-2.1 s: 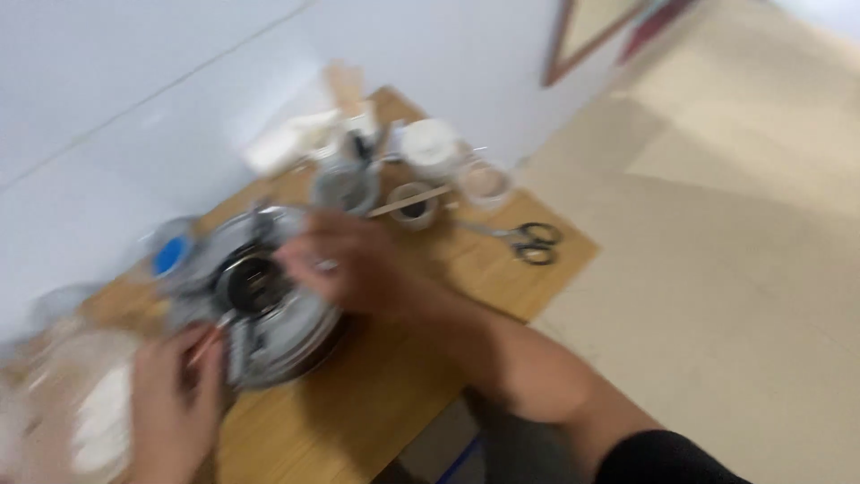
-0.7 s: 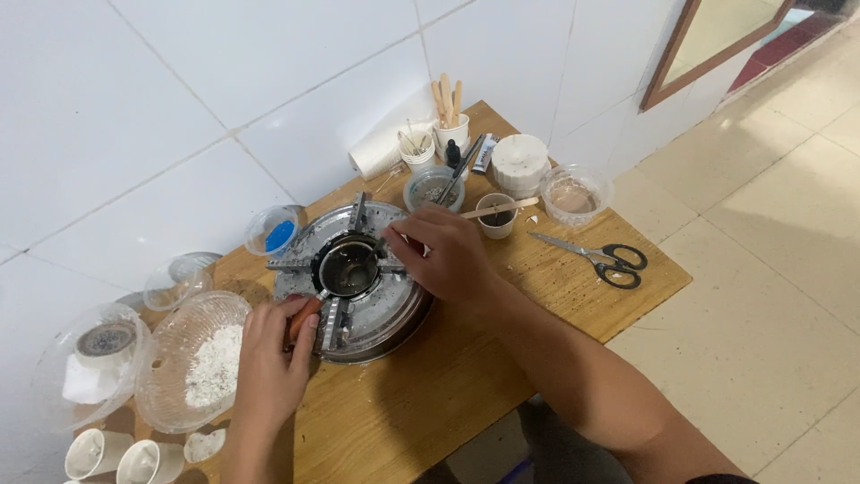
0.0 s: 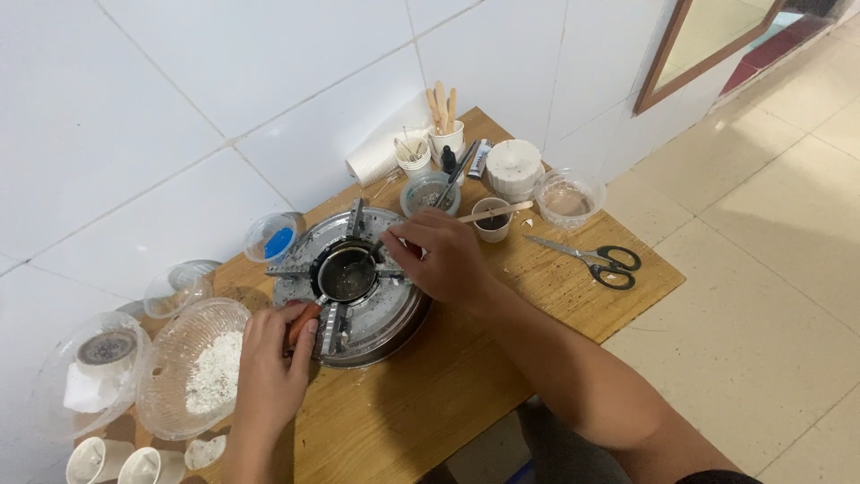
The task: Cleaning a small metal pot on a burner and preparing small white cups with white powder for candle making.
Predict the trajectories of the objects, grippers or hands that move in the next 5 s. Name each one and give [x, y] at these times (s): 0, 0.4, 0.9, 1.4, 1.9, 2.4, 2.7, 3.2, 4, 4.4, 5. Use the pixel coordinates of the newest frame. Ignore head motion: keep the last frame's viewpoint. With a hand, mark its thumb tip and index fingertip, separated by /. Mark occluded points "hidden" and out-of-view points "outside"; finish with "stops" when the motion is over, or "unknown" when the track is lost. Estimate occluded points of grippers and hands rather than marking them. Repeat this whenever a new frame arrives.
right hand: [384, 237]/[390, 242] [379, 246]/[390, 257] [377, 250]/[380, 251] [386, 236]/[395, 246] [384, 246]/[399, 260] [375, 253]/[390, 263] [377, 246]/[386, 250] [378, 255]/[392, 268] [379, 246]/[391, 252] [377, 254]/[383, 257] [376, 254]/[377, 253]

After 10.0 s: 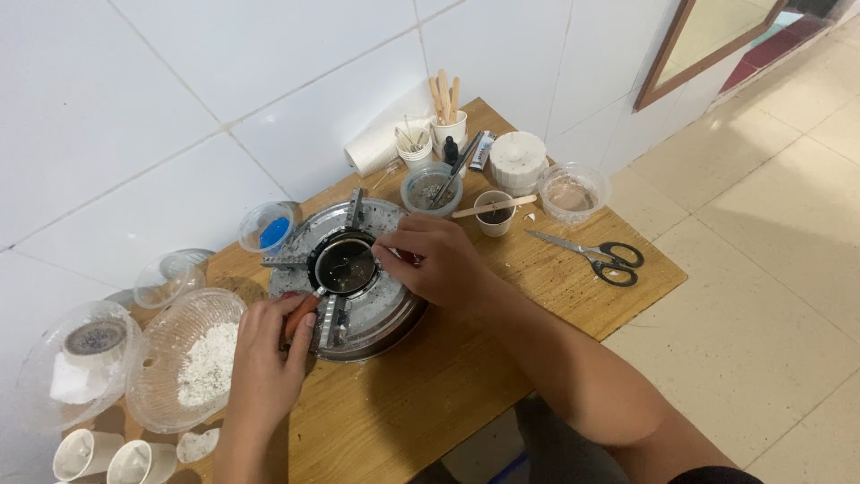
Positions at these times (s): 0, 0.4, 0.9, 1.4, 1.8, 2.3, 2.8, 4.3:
right hand: [377, 248]/[376, 250] [376, 248]/[383, 254] [380, 240]/[388, 245] [377, 243]/[381, 242] [374, 249]/[382, 256] [382, 248]/[393, 258] [384, 238]/[394, 248] [381, 244]/[390, 248]

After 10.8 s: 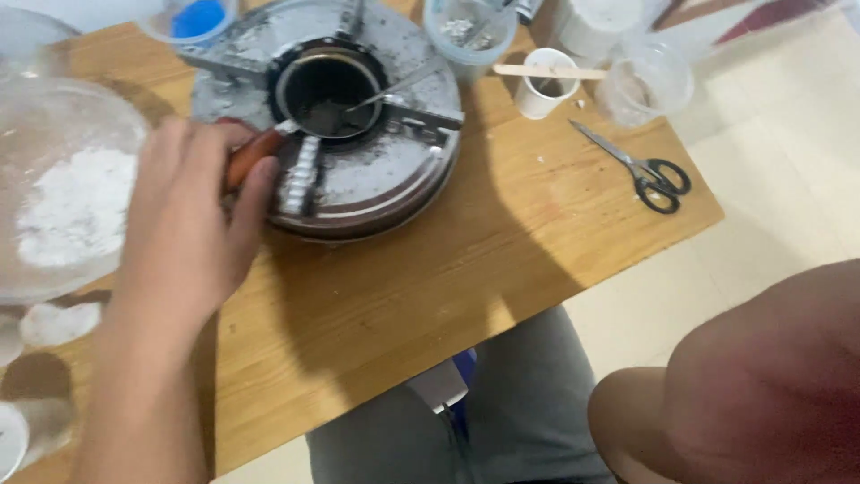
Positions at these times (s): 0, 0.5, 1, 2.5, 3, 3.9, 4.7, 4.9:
metal spoon: [390, 90] [390, 90] [390, 90] [381, 86] [386, 82] [362, 87] [358, 99] [367, 91]
small metal pot with wooden handle: [328, 97] [314, 94] [314, 99] [303, 92] [300, 93] [283, 103] [280, 107] [280, 110]
left hand: [269, 165]/[255, 149] [255, 168]/[240, 148] [260, 172]/[243, 150] [257, 167]/[234, 136] [255, 166]/[237, 141] [246, 169]/[222, 164] [245, 171]/[227, 160] [245, 172]/[229, 159]

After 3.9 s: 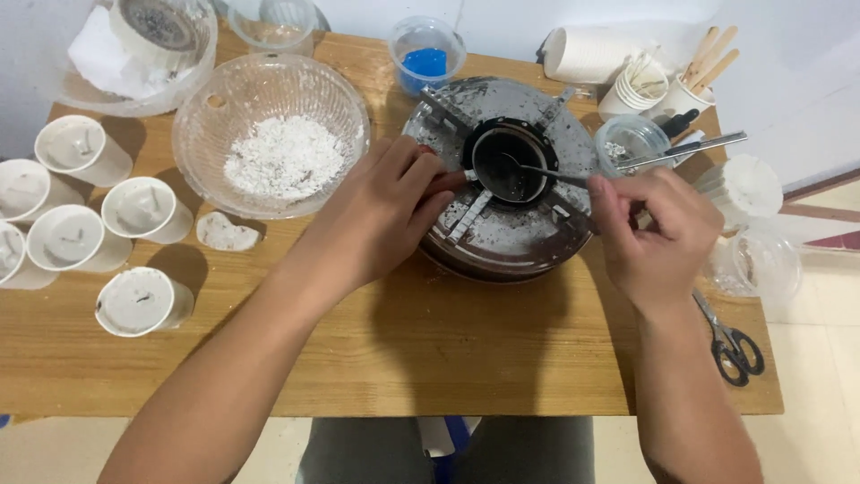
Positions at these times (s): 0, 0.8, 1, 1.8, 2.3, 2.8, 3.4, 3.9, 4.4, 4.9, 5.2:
metal spoon: [562, 176] [552, 182] [560, 179] [575, 161] [564, 184] [561, 172] hidden hidden hidden hidden hidden
small metal pot with wooden handle: [509, 165] [503, 167] [502, 168] [502, 167] [503, 167] [479, 162] hidden hidden hidden [506, 145] [494, 146]
left hand: [452, 195]/[440, 186] [449, 197]/[441, 183] [448, 197]/[441, 182] [449, 197]/[437, 186] [448, 195]/[440, 183] [442, 183]/[427, 172] [432, 181]/[424, 200] [420, 180]/[413, 213] [437, 192]/[425, 217] [465, 203]/[470, 190] [448, 198]/[460, 169]
right hand: [602, 175]/[599, 202] [604, 171]/[606, 199] [617, 165]/[616, 194] [632, 156]/[622, 180] [631, 163]/[629, 194] [637, 76]/[637, 118] [231, 199]/[229, 124] [239, 161]/[246, 137] [246, 190]/[242, 158] [256, 192]/[242, 171] [273, 180]/[271, 178]

